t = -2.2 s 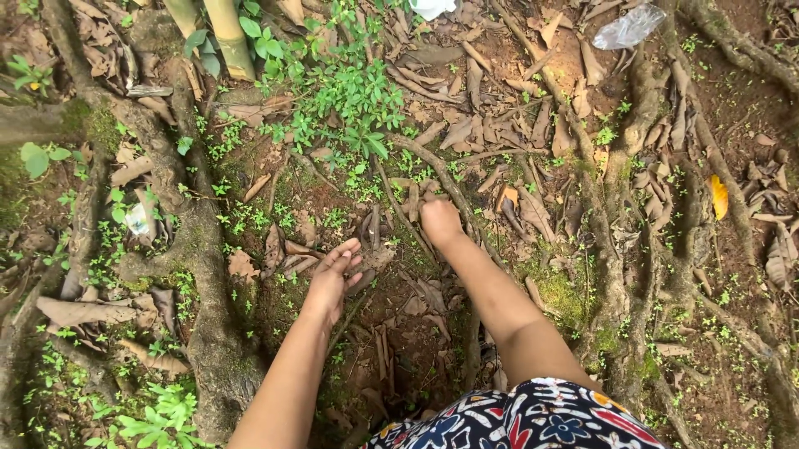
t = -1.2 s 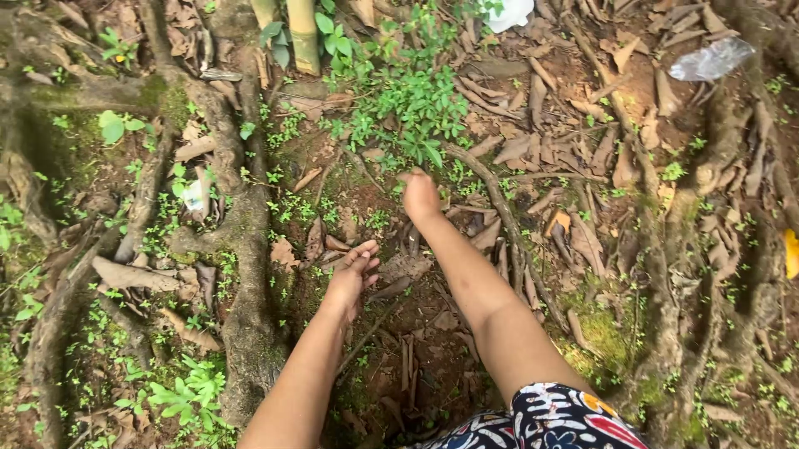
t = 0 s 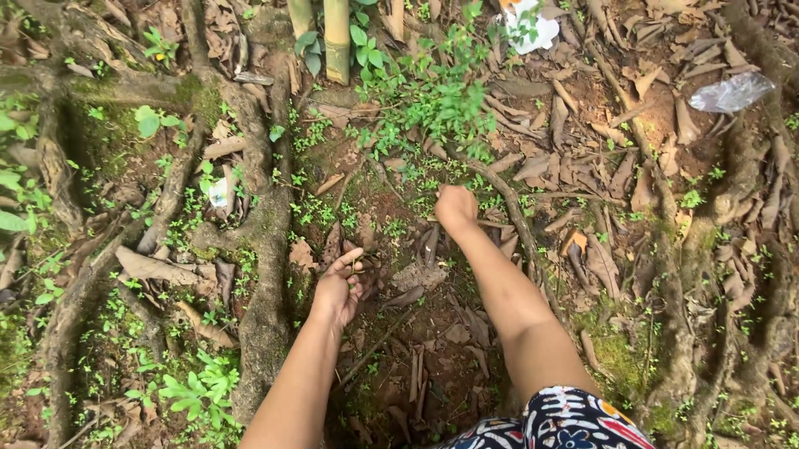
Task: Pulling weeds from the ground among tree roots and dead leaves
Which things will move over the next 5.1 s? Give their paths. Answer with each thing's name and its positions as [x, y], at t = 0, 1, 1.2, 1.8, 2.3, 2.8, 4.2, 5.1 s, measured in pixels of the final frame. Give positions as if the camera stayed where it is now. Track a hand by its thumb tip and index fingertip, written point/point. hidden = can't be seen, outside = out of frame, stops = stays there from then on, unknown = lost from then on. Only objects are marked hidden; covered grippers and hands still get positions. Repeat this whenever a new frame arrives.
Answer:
bunch of long-stemmed leafy weeds: [431, 94] [424, 81] [426, 145] [362, 235] [367, 299] [366, 306] [357, 296] [343, 294]
left hand: [348, 270]/[359, 252] [328, 285]/[339, 265] [315, 279]/[326, 265] [336, 245]/[347, 255] [310, 235]/[349, 253] [289, 254]/[318, 263] [316, 269]/[332, 271] [303, 269]/[320, 271]
right hand: [437, 199]/[440, 204] [401, 112]/[403, 113] [383, 149]/[391, 154] [344, 274]/[347, 269] [353, 303]/[335, 295] [425, 139]/[416, 113] [379, 202]/[376, 194] [423, 181]/[426, 186]

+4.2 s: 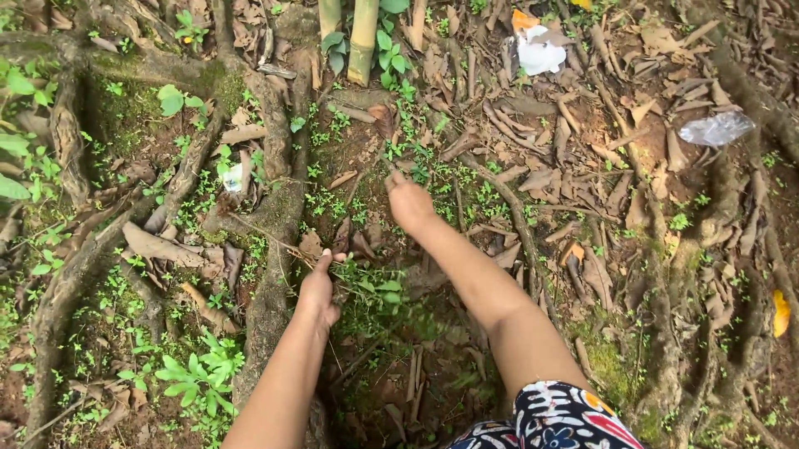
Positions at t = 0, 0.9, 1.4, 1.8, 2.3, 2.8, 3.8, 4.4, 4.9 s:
bunch of long-stemmed leafy weeds: [362, 289] [352, 288] [354, 298] [358, 303] [349, 303] [332, 311] [346, 336] [345, 317] [344, 319]
left hand: [321, 261]/[337, 264] [311, 259]/[327, 262] [309, 267]/[325, 270] [310, 268]/[328, 272] [309, 258]/[330, 262] [288, 271]/[309, 272] [291, 274]/[306, 286] [293, 287]/[305, 293] [293, 285]/[304, 293]
right hand: [391, 199]/[388, 192] [430, 186]/[432, 191] [436, 144]/[440, 138] [438, 173]/[440, 179] [310, 181]/[298, 179] [317, 217]/[313, 223] [299, 287]/[291, 279] [337, 211]/[332, 194] [376, 194]/[372, 193]

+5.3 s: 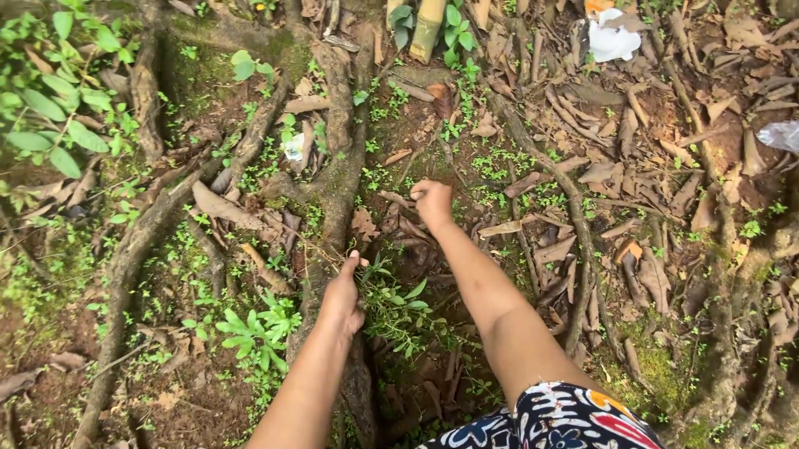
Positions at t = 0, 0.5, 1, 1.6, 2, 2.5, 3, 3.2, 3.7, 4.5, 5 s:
bunch of long-stemmed leafy weeds: [391, 306] [372, 309] [212, 378] [231, 341] [229, 347] [166, 380] [241, 334] [232, 343] [197, 373] [243, 351] [207, 363]
left hand: [348, 264]/[357, 275] [319, 255]/[335, 269] [183, 325]/[185, 329] [274, 341]/[257, 334] [264, 349]/[263, 346] [182, 359]/[181, 357] [287, 329]/[285, 334] [287, 344]/[285, 346] [220, 347]/[219, 346] [262, 332]/[266, 329] [258, 344]/[249, 345]
right hand: [416, 196]/[410, 192] [353, 214]/[344, 209] [266, 325]/[270, 326] [300, 301]/[310, 303] [296, 304]/[306, 304] [303, 297]/[313, 295] [295, 314]/[308, 311] [304, 303]/[315, 301] [271, 317]/[286, 307] [273, 327]/[266, 313] [260, 315]/[285, 305]

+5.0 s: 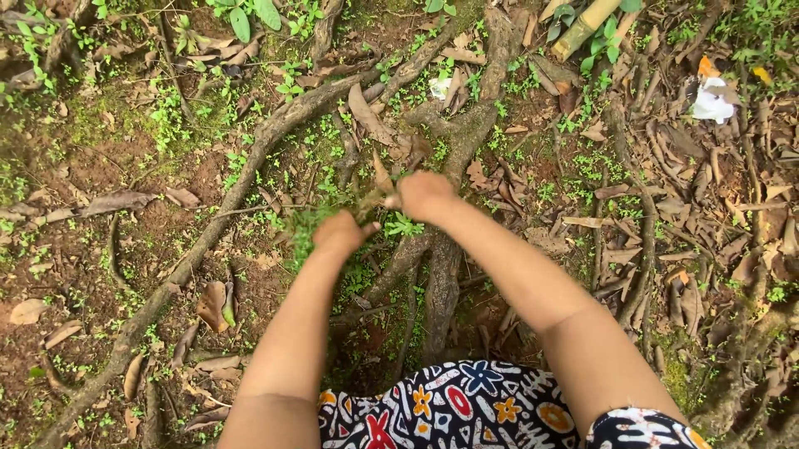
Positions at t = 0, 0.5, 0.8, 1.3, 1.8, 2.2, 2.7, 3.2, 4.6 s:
bunch of long-stemmed leafy weeds: [322, 231] [334, 239] [359, 257] [322, 235] [335, 241] stops
left hand: [374, 229]/[357, 231] [376, 250]/[366, 253] [390, 217]/[379, 231] [346, 206]/[330, 214] [352, 206]/[333, 207] [348, 205]/[334, 209] [354, 207]/[337, 209] [357, 210]/[340, 212] [349, 206]/[334, 206]
right hand: [391, 203]/[408, 204] [399, 219]/[405, 221] [404, 214]/[407, 219] [394, 213]/[407, 212] [394, 237]/[408, 220] [399, 223]/[411, 214] [398, 228]/[399, 224] [395, 238]/[396, 227] [392, 243]/[400, 218]

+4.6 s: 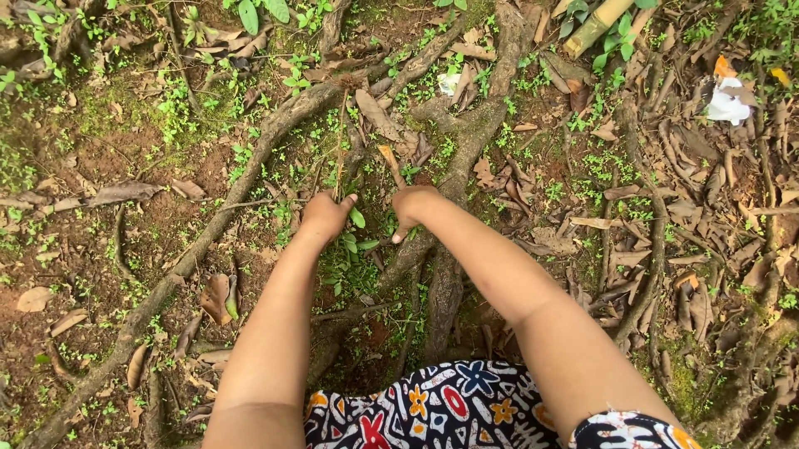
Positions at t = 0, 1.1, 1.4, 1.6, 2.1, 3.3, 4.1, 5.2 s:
bunch of long-stemmed leafy weeds: [341, 234] [341, 229] [346, 228] [344, 227] [243, 196] [256, 231] [245, 251] [236, 241]
handful of small green sprigs: hidden hidden hidden hidden [404, 149] hidden [342, 249] [318, 216]
left hand: [355, 201]/[340, 200] [376, 238]/[377, 239] [379, 236]/[374, 238] [351, 178]/[343, 192] [280, 191]/[270, 194] [289, 201]/[275, 197] [265, 212]/[243, 207] [250, 200]/[232, 201]
right hand: [397, 239]/[406, 214] [462, 182]/[442, 172] [465, 161]/[451, 154] [412, 186]/[405, 171] [412, 162]/[400, 148] [353, 256]/[353, 257] [355, 257]/[340, 254] [326, 232]/[319, 209]

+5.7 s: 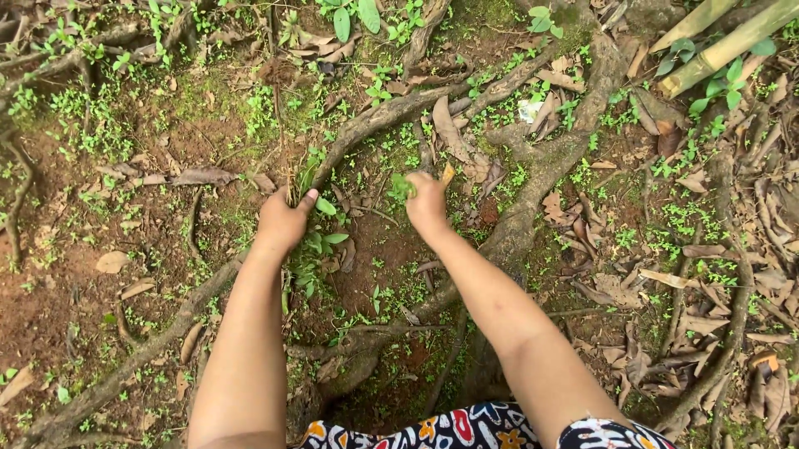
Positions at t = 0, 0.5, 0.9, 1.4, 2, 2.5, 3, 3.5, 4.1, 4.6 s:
bunch of long-stemmed leafy weeds: [307, 228] [315, 226] [294, 222] [278, 237] [310, 252] [328, 251] [339, 249] [351, 251] [380, 232] [460, 212]
handful of small green sprigs: [399, 188] [379, 199] [362, 208] [362, 201] [387, 265] [402, 260] [407, 279] [446, 244] [504, 193] [487, 191]
left hand: [315, 197]/[293, 195] [326, 195]/[310, 197] [294, 182]/[280, 188] [291, 197]/[277, 199] [326, 214]/[304, 209] [338, 214]/[323, 209] [352, 213]/[334, 205] [364, 218]/[346, 207] [391, 200]/[376, 200] [482, 188]/[453, 181]
right hand: [408, 195]/[401, 189] [394, 197]/[392, 197] [376, 216]/[358, 208] [367, 207]/[360, 196] [393, 274]/[382, 261] [413, 269]/[398, 260] [421, 286]/[408, 280] [420, 284]/[413, 282] [497, 206]/[489, 193] [486, 201]/[490, 194]

